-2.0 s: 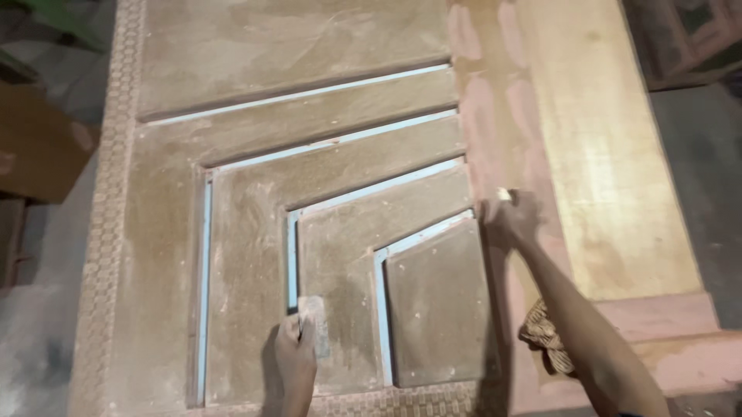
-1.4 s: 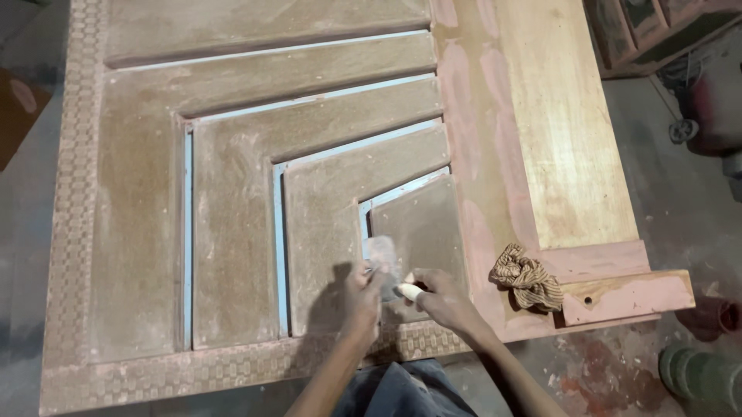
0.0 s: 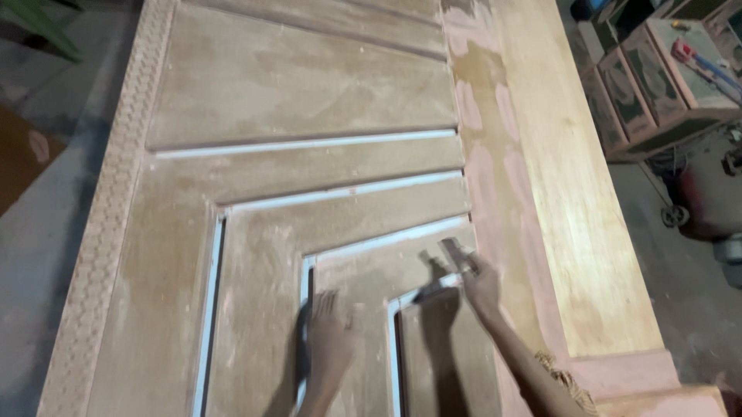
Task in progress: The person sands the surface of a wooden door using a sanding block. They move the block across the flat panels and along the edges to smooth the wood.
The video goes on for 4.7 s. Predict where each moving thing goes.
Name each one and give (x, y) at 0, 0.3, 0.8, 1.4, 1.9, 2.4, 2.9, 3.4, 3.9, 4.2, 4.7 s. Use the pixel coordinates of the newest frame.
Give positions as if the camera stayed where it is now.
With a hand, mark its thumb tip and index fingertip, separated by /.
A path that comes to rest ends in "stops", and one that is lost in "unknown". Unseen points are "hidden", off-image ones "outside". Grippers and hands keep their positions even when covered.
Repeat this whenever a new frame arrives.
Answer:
small grey sandpaper piece: (452, 254) (406, 194) (365, 194) (343, 188) (367, 217) (396, 298) (438, 412) outside (412, 376) (407, 386) (403, 379)
left hand: (357, 306)/(342, 289) (318, 241)/(295, 214) (319, 240)/(293, 211) (321, 241)/(289, 218) (318, 243)/(301, 224) (382, 306)/(390, 304) outside/(436, 404) outside (376, 370)/(374, 367) (380, 344)/(372, 325) (390, 331)/(378, 306)
right hand: (461, 268)/(458, 255) (402, 219)/(409, 204) (373, 222)/(383, 196) (348, 226)/(347, 202) (351, 256)/(358, 219) (377, 308)/(369, 303) outside/(447, 412) outside (413, 409)/(410, 371) (410, 405)/(403, 385) (398, 387)/(402, 381)

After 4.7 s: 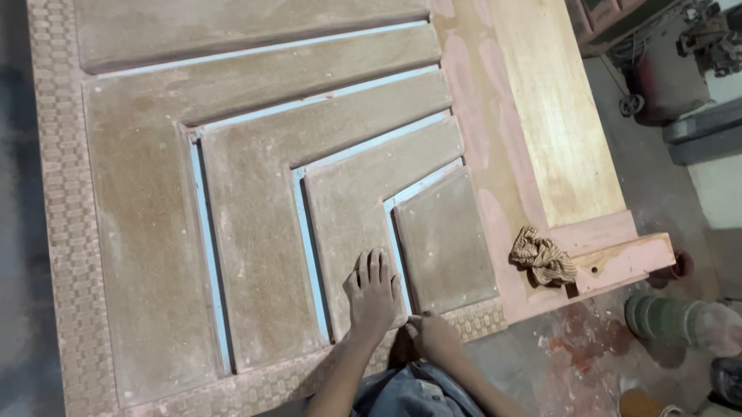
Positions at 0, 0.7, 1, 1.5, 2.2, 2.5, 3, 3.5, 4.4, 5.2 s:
small grey sandpaper piece: (413, 320) (416, 309) (421, 311) (422, 319) (430, 323) (439, 339) (452, 341) (456, 340) stops
left hand: (398, 278)/(382, 255) (397, 281)/(384, 256) (396, 281)/(384, 256) (397, 278)/(384, 252) (434, 327)/(440, 328) (442, 343)/(443, 337) (425, 301)/(419, 290) (429, 305)/(421, 291) (431, 311)/(422, 294) (434, 314)/(424, 295)
right hand: (410, 328)/(411, 322) (419, 338)/(419, 309) (426, 342)/(421, 313) (428, 341)/(424, 321) (436, 343)/(437, 330) (446, 360)/(444, 342) (468, 367)/(451, 339) (472, 360)/(457, 340) (472, 351)/(464, 339) (466, 353)/(459, 335)

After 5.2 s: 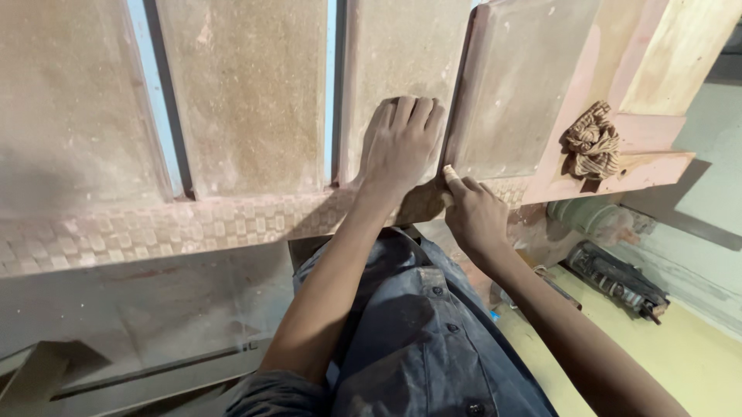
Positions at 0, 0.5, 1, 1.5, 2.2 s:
small grey sandpaper piece: (446, 171) (440, 193) (428, 172) (438, 181) (433, 179)
left hand: (436, 137)/(436, 107) (434, 192)/(435, 187) (395, 136)/(385, 121) (398, 126)/(383, 105) (397, 123)/(380, 103)
right hand: (446, 195)/(446, 172) (457, 217)/(440, 192) (443, 194)/(431, 177) (443, 202)/(435, 192) (443, 195)/(430, 182)

